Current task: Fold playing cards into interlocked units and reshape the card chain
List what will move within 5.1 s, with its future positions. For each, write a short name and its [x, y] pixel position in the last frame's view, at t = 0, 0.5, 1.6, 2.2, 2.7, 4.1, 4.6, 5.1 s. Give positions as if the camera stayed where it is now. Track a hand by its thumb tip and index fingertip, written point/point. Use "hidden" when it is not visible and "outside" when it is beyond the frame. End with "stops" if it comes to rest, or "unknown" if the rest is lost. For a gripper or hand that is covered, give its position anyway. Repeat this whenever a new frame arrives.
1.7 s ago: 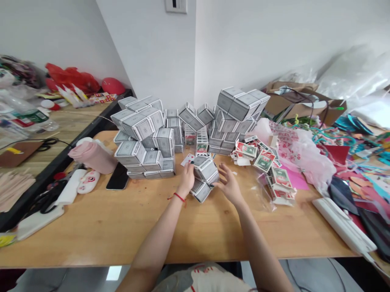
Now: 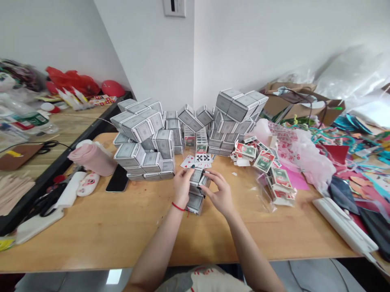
left hand: [194, 169]/[194, 171] [193, 171]/[191, 170] [198, 172]/[196, 172] [200, 172]/[198, 172] [199, 171]/[199, 172] [199, 172]/[196, 173] [196, 172]/[196, 176] [199, 174]/[205, 172]

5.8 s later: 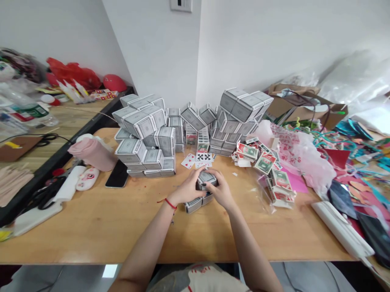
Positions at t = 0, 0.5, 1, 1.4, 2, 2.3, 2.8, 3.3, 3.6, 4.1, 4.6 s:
gray folded playing-card cube chain: [202, 190] [203, 189] [206, 184] [206, 181] [203, 179] stops
left hand: [206, 194]/[207, 168] [206, 193]/[204, 165] [204, 188]/[192, 164] [203, 189]/[195, 172] [199, 183]/[195, 172] [203, 180]/[200, 180] [204, 176]/[203, 176] [206, 186]/[203, 181] [205, 186]/[202, 180] [205, 184]/[203, 173] [202, 183]/[202, 170]
right hand: [205, 182]/[205, 172] [214, 178]/[215, 164] [214, 185]/[219, 168] [215, 186]/[220, 165] [215, 182]/[218, 169] [214, 182]/[217, 170] [209, 183]/[214, 168] [212, 180]/[217, 167] [211, 180]/[215, 164] [213, 188]/[211, 172] [214, 187]/[211, 171]

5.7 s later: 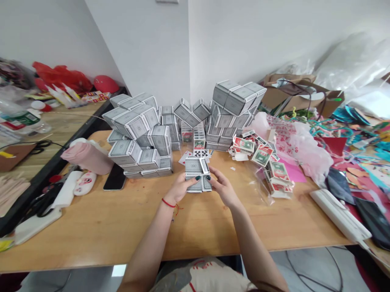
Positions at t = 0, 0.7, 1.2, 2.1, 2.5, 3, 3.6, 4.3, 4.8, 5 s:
left hand: [199, 180]/[202, 175] [196, 176]/[199, 171] [191, 171]/[197, 171] [191, 169]/[196, 171] [193, 168]/[195, 175] [194, 167]/[197, 170] [201, 178]/[198, 171] [198, 172]/[196, 165] stops
right hand: [209, 179]/[207, 167] [206, 181]/[207, 166] [203, 184]/[204, 169] [200, 185]/[204, 169] [204, 183]/[205, 169] [207, 183]/[205, 170] [210, 179]/[214, 164] [206, 186]/[203, 172] stops

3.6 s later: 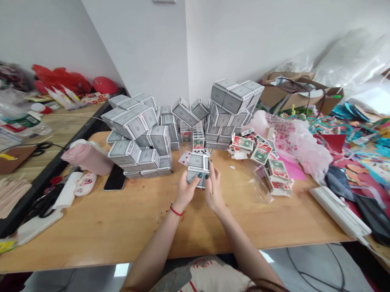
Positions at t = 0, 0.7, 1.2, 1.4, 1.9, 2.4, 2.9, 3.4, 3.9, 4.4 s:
gray folded playing-card cube chain: [197, 171] [195, 168] [195, 168] [195, 168] [201, 172] [195, 186] [192, 187] stops
left hand: [200, 176]/[198, 170] [197, 171]/[195, 164] [198, 170]/[196, 164] [197, 170]/[194, 164] [201, 177]/[199, 168] [191, 168]/[194, 169] stops
right hand: [209, 178]/[213, 163] [205, 185]/[202, 170] [205, 184]/[202, 170] [205, 182]/[202, 170] [216, 176]/[212, 162] [202, 188]/[206, 165] [198, 188]/[203, 172] [198, 187]/[200, 173] stops

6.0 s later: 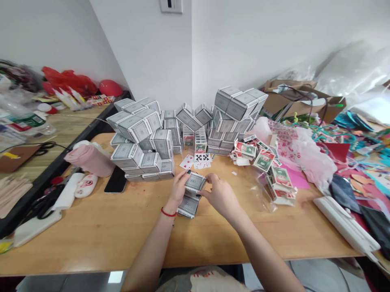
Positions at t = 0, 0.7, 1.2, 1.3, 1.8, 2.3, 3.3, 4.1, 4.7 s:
gray folded playing-card cube chain: [192, 194] [191, 194] [191, 194] [191, 194] [192, 194] [193, 198] [209, 189] [207, 183] [203, 189]
left hand: [191, 175]/[193, 173] [191, 174]/[194, 173] [191, 174]/[195, 175] [192, 174]/[195, 174] [193, 175]/[196, 174] [185, 174]/[192, 175] [207, 190]/[206, 178] [193, 182]/[193, 177] [200, 197]/[200, 182]
right hand: [201, 192]/[205, 181] [201, 191]/[203, 179] [202, 192]/[203, 179] [202, 192]/[203, 177] [201, 193]/[208, 171] [202, 195]/[198, 178] [211, 194]/[211, 175] [217, 180]/[216, 168] [210, 183]/[210, 171]

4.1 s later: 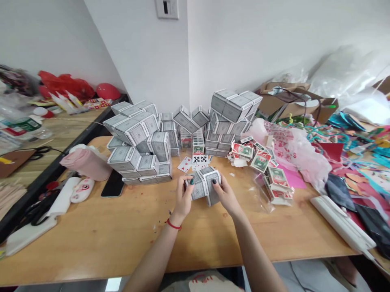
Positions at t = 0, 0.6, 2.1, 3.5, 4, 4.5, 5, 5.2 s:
gray folded playing-card cube chain: [204, 185] [201, 191] [195, 187] stops
left hand: [191, 184]/[191, 179] [197, 200]/[197, 184] [196, 179]/[198, 179] [201, 191]/[201, 179] [199, 188]/[198, 178] stops
right hand: [214, 182]/[213, 169] [208, 185]/[208, 173] [201, 194]/[200, 177] [203, 196]/[202, 177] [204, 192]/[203, 178] stops

